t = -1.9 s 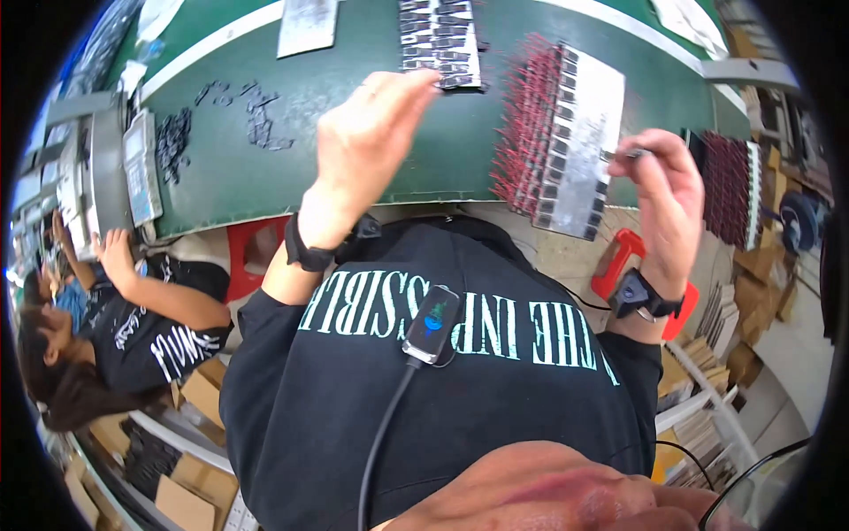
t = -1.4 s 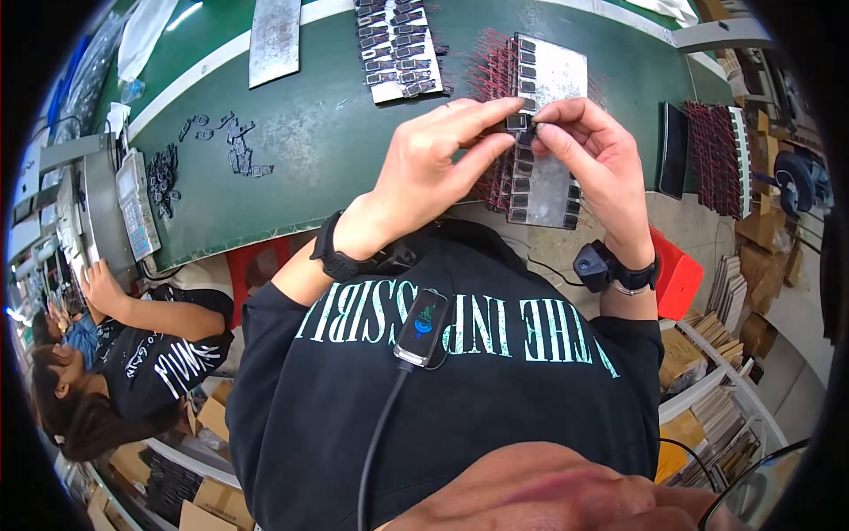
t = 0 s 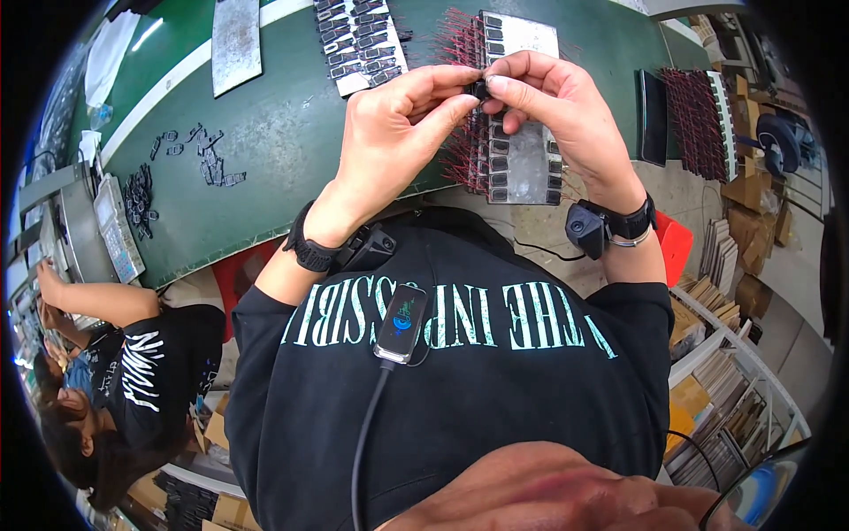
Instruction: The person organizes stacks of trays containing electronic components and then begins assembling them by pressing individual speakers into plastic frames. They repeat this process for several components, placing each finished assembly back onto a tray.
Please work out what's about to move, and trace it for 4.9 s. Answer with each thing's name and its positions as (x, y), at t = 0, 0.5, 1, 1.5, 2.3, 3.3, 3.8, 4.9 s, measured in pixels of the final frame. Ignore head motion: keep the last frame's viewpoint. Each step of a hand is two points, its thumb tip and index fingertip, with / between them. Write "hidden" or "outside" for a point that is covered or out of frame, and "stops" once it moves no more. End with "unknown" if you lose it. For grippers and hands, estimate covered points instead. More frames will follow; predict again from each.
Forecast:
black plastic frame: (479, 90) (474, 95) (451, 111) (412, 126) hidden hidden hidden hidden
small black wired speaker: (483, 89) (477, 94) (452, 111) (416, 125) hidden hidden hidden hidden
left hand: (466, 104)/(468, 74) (463, 109)/(466, 79) (437, 109)/(445, 94) (391, 124)/(392, 109) (364, 100)/(321, 54) (367, 97)/(322, 51) (365, 100)/(321, 53) (361, 85)/(314, 49)
right hand: (495, 86)/(484, 77) (486, 93)/(481, 81) (462, 107)/(455, 89) (436, 117)/(428, 81) (409, 11)/(410, 3) (400, 43)/(398, 17) (402, 54)/(407, 10) (406, 27)/(390, 5)

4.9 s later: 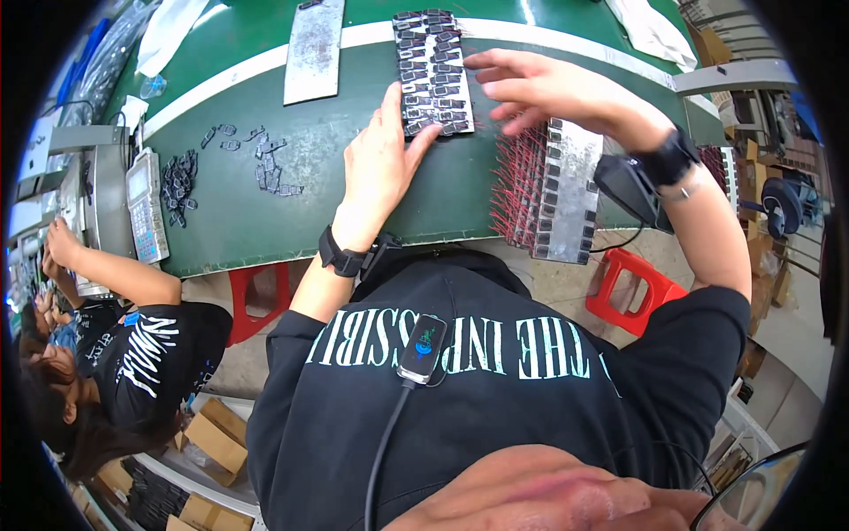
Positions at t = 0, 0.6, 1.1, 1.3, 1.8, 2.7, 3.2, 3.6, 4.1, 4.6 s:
black plastic frame: hidden hidden hidden hidden hidden (543, 161) (540, 173) (553, 182) (568, 135) (588, 138)
small black wired speaker: (592, 187) (592, 187) (602, 215) (639, 198) (652, 215) (554, 157) (538, 169) (550, 178) (568, 133) (588, 138)
left hand: (434, 130)/(400, 88) (385, 141)/(376, 130) (229, 192)/(227, 188) (258, 162)/(257, 156) (314, 142)/(316, 139) (527, 167)/(536, 139) (526, 174)/(544, 146) (535, 182)/(555, 126) (510, 184)/(519, 132) (215, 194)/(203, 179)
right hand: (490, 92)/(473, 67) (628, 162)/(619, 147) (612, 217)/(613, 209) (634, 206)/(633, 198) (654, 217)/(649, 203) (562, 160)/(558, 145) (551, 166)/(546, 158) (553, 175)/(542, 157) (575, 142)/(573, 127) (631, 139)/(626, 122)

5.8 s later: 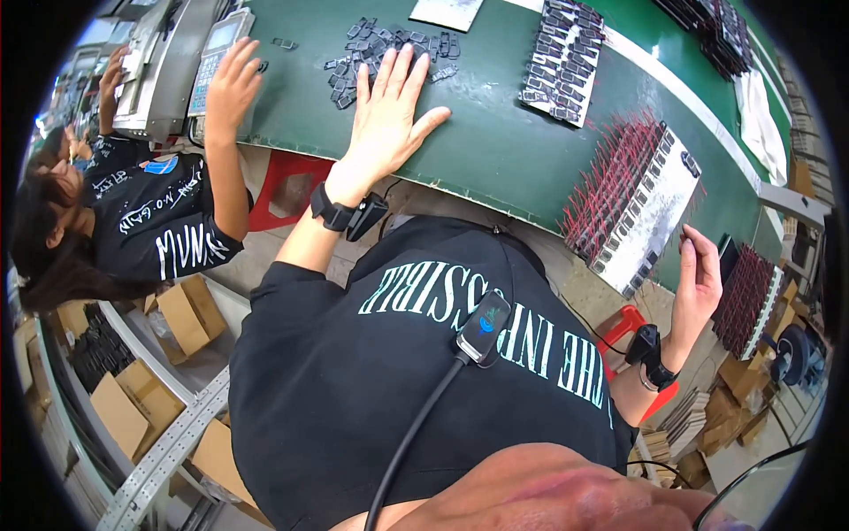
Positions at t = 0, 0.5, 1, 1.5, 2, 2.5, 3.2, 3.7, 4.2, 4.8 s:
black plastic frame: hidden hidden (528, 116) (511, 119) (623, 141) (628, 158) (630, 164) (631, 168) (640, 162) (677, 176)
small black wired speaker: (651, 259) (651, 259) (653, 244) (673, 222) (629, 145) (624, 158) (627, 164) (629, 168) (638, 162) (675, 177)
left hand: (445, 104)/(427, 63) (473, 69)/(473, 61) (509, 117)/(521, 109) (503, 129)/(500, 112) (600, 141)/(611, 126) (606, 149)/(616, 143) (611, 156)/(620, 152) (615, 159)/(622, 153) (621, 155)/(622, 150) (627, 158)/(636, 144)
right hand: (692, 245)/(691, 228) (671, 241)/(672, 227) (657, 255)/(663, 240) (677, 234)/(678, 215) (627, 156)/(626, 143) (631, 164)/(628, 154) (631, 175)/(629, 163) (633, 174)/(629, 164) (634, 167)/(633, 150) (664, 190)/(671, 173)

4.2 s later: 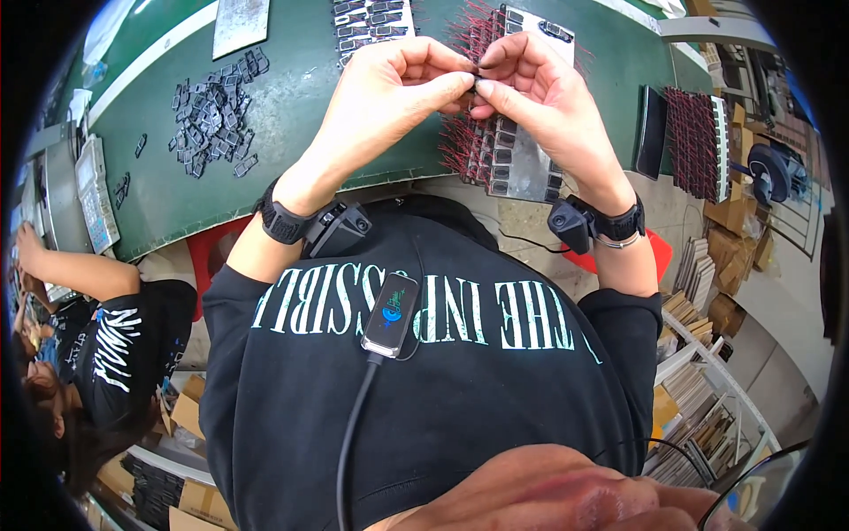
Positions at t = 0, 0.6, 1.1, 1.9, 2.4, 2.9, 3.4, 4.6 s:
black plastic frame: (476, 78) (532, 71) (552, 40) (563, 46) stops
small black wired speaker: (478, 78) (532, 72) (552, 40) (563, 46) stops
small black wired speaker: (558, 168) (558, 168) (558, 168) (558, 168) (556, 176) (555, 184) (624, 120) (490, 91)
left hand: (463, 78)/(467, 70) (473, 77)/(478, 55) (433, 77)/(442, 62) (255, 76)/(247, 68) (282, 102)/(273, 91) (317, 93)/(307, 86) (308, 114)/(301, 102) (458, 105)/(464, 71)
right hand: (486, 84)/(478, 64) (544, 87)/(543, 64) (563, 45)/(564, 30) (590, 124)/(588, 100) (566, 194)/(561, 170) (566, 182)/(566, 165) (624, 131)/(614, 111) (508, 93)/(498, 83)

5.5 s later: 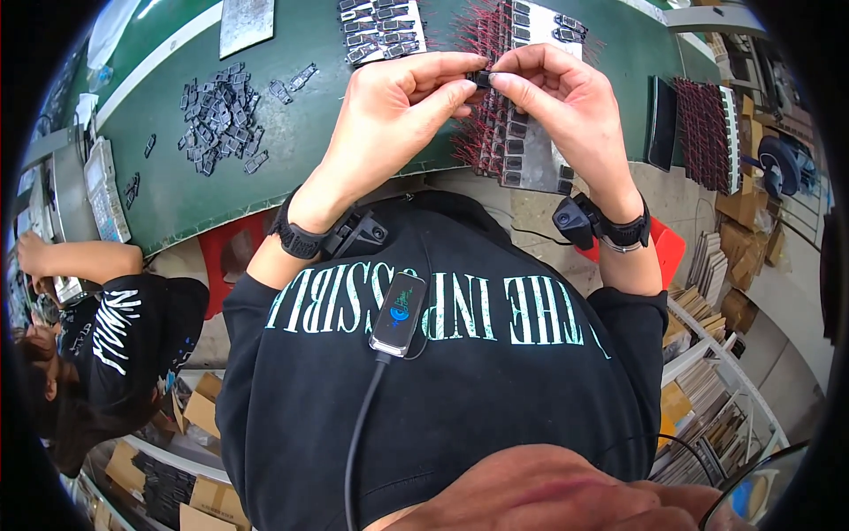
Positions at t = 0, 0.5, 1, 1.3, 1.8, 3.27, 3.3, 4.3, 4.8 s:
black plastic frame: (479, 80) (487, 87) (595, 111) (571, 76) (564, 50) stops
small black wired speaker: (484, 80) (488, 87) (594, 111) (573, 76) (565, 50) stops
black plastic frame: (302, 77) (302, 77) (305, 70) (306, 66) (330, 62) (465, 93) (467, 95) (474, 94) (460, 115)
small black wired speaker: (565, 173) (565, 173) (565, 173) (565, 173) (565, 173) (472, 92) (474, 94) (479, 94) (461, 115)
left hand: (465, 87)/(476, 61) (473, 94)/(483, 61) (376, 79)/(371, 56) (302, 70)/(299, 58) (315, 66)/(323, 48) (464, 106)/(482, 73) (464, 107)/(483, 73) (463, 104)/(485, 48) (451, 117)/(477, 55)
right hand: (501, 84)/(500, 73) (504, 90)/(494, 73) (595, 120)/(590, 103) (591, 83)/(590, 70) (586, 62)/(588, 47) (497, 101)/(491, 82) (497, 101)/(491, 83) (495, 95)/(481, 75) (480, 117)/(468, 103)

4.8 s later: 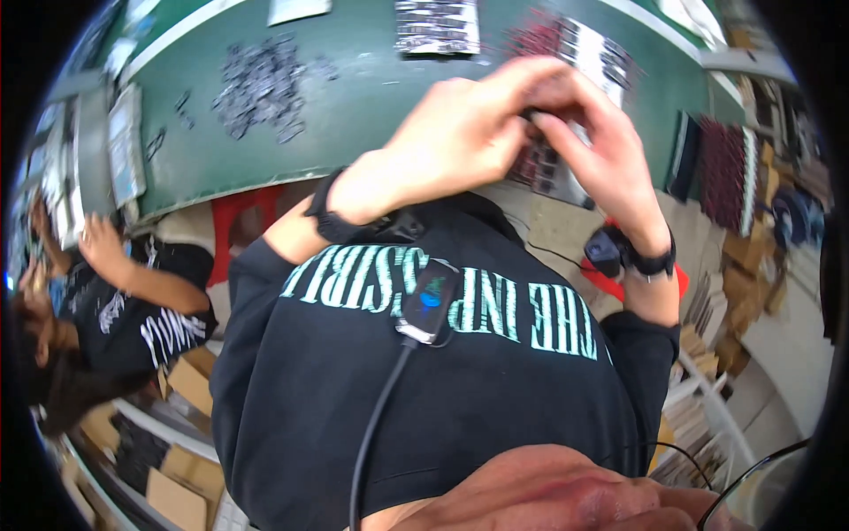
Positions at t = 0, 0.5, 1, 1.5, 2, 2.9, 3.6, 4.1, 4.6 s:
black plastic frame: (531, 115) (627, 117) (639, 88) (638, 92) (638, 92) (638, 92) hidden hidden hidden
small black wired speaker: (532, 115) (627, 117) (639, 88) (638, 92) (638, 92) (638, 92) hidden hidden hidden
black plastic frame: (325, 68) (348, 59) (344, 53) (427, 35) (537, 100) (554, 109) (563, 106) (564, 100) (562, 97)
small black wired speaker: (606, 203) (606, 203) (606, 203) (607, 196) (626, 194) (574, 109) (579, 108) (579, 101) (575, 97)
left hand: (519, 116)/(553, 67) (343, 52)/(355, 37) (348, 50)/(343, 36) (432, 38)/(441, 23) (536, 95)/(550, 86) (558, 118)/(581, 95) (564, 109)/(582, 91) (565, 98)/(576, 93) (560, 91)/(564, 85)
right hand: (545, 122)/(536, 107) (634, 131)/(635, 117) (652, 108)/(656, 93) (608, 214)/(614, 196) (620, 203)/(627, 191) (590, 118)/(589, 108) (588, 123)/(585, 109) (587, 113)/(585, 100) (587, 106)/(585, 93)

